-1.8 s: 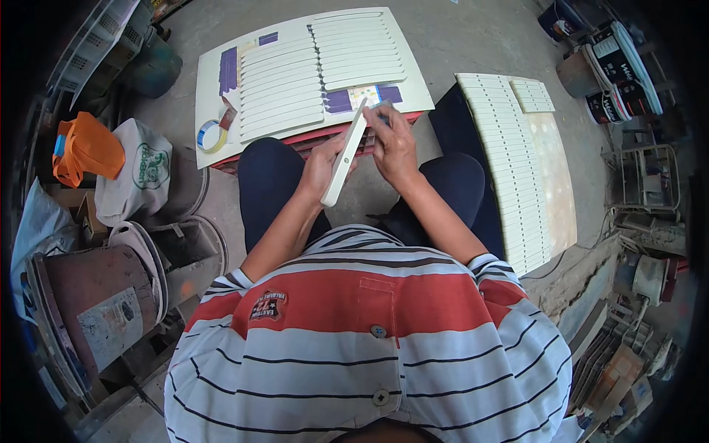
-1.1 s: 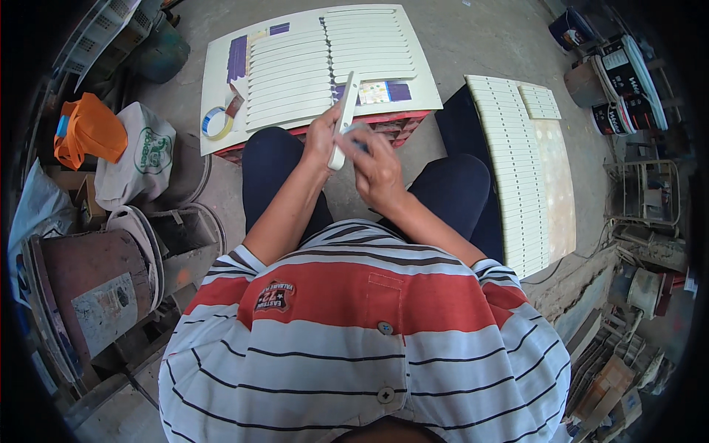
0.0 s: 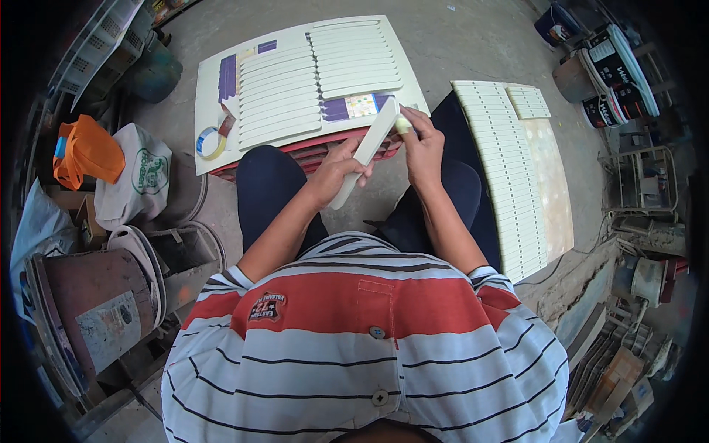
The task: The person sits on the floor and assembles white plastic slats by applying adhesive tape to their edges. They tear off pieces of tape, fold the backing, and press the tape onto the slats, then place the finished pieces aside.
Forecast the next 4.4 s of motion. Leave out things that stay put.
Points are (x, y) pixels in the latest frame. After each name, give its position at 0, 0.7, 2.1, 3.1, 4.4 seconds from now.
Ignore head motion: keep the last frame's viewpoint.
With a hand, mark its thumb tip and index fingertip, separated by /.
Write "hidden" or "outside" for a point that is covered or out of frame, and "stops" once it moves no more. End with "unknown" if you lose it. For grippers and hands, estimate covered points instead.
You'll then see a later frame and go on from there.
white slat with holes: (366, 152) (356, 156) (359, 166) stops
small folded piece of sandpaper: (403, 120) (405, 121) (401, 131) (391, 132) (407, 126)
left hand: (365, 161)/(379, 140) (352, 149)/(361, 160) (358, 157)/(367, 174) (359, 150)/(369, 164) (359, 158)/(363, 174)
right hand: (399, 126)/(396, 107) (397, 152)/(390, 132) (404, 158)/(387, 138) (392, 157)/(381, 138) (399, 152)/(391, 133)

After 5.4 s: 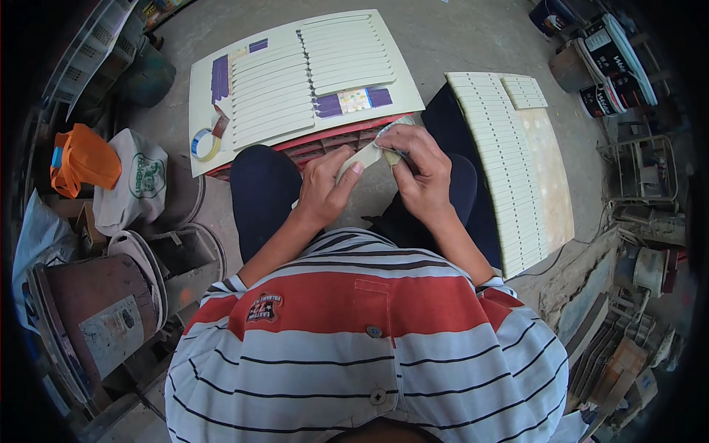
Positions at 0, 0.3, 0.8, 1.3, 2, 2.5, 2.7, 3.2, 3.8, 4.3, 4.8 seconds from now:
white slat with holes: (347, 169) (353, 159) (352, 154) (352, 154) (339, 171) (339, 176) (339, 181) (350, 176) (357, 165) (359, 142) (392, 140)
small folded piece of sandpaper: (397, 128) (398, 126) (394, 122) (391, 122) (391, 125) (381, 133) (389, 126) (393, 127) (378, 114) (375, 81) (424, 87)
left hand: (360, 166)/(352, 168) (356, 159)/(352, 167) (353, 152)/(353, 164) (352, 152)/(357, 161) (338, 141)/(352, 165) (339, 140)/(352, 168) (343, 143)/(353, 170) (356, 146)/(366, 165) (360, 139)/(370, 161) (332, 137)/(343, 133) (320, 139)/(332, 133)
right hand: (397, 154)/(385, 140) (394, 158)/(384, 138) (388, 153)/(378, 134) (386, 149)/(377, 132) (386, 158)/(375, 132) (381, 158)/(359, 134) (384, 152)/(363, 127) (402, 140)/(392, 108) (389, 124)/(380, 110) (391, 94)/(383, 82) (433, 99)/(431, 81)

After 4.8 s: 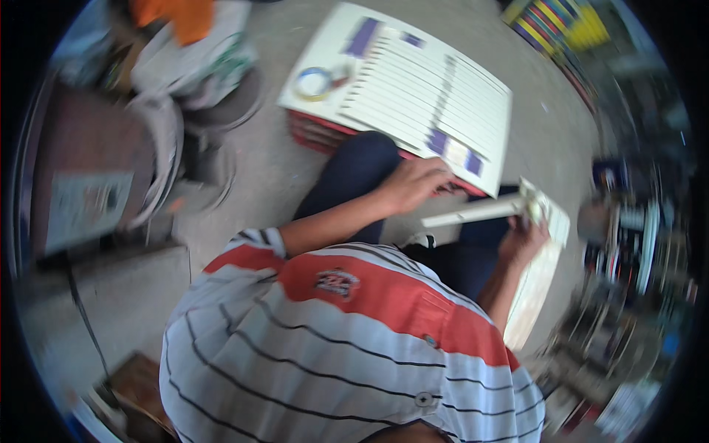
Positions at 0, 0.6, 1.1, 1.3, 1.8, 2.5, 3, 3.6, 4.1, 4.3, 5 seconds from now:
white slat with holes: (479, 213) (448, 216) (455, 221) (450, 226) (447, 231) (447, 233) (449, 232) (447, 238) (445, 239) stops
left hand: (445, 178)/(449, 177) (442, 188)/(443, 186) (308, 152)/(310, 154) (316, 159)/(319, 164) (300, 170)/(305, 177) (221, 193)/(228, 204) (418, 187)/(435, 200) (456, 222)/(452, 228) (456, 223)/(452, 230) (457, 224)/(453, 231) (456, 233)/(451, 237)
right hand: (529, 211)/(532, 196) (483, 212)/(475, 212) (486, 218)/(477, 220) (482, 225)/(474, 224) (480, 230)/(473, 231) (482, 231)/(478, 230) (484, 233)/(479, 231) (482, 234)/(476, 232) (481, 236)/(476, 233) (481, 235)/(475, 233) (477, 234)/(471, 229)

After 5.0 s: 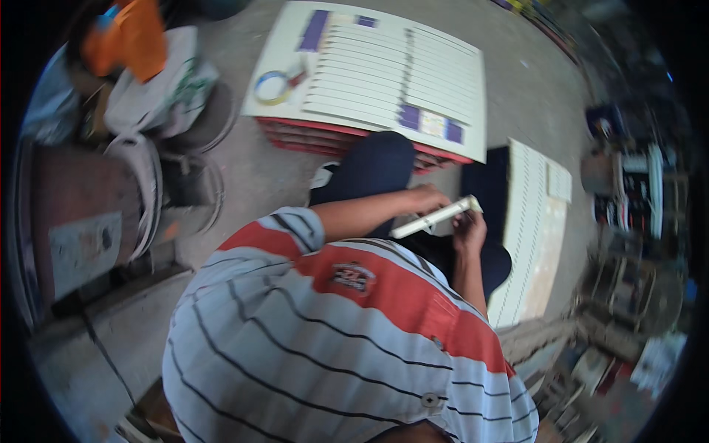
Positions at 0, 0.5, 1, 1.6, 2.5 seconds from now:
white slat with holes: (435, 217) (443, 217) (440, 216) (446, 197) (465, 218)
small folded piece of sandpaper: hidden (470, 203) (468, 201) (503, 195) (514, 222)
left hand: (448, 208)/(445, 214) (453, 209)/(445, 216) (453, 207)/(452, 214) (460, 195)/(467, 186) (469, 227)/(466, 213)
right hand: (472, 206)/(465, 202) (479, 202)/(469, 199) (476, 201)/(467, 195) (502, 202)/(507, 188) (498, 237)/(505, 223)

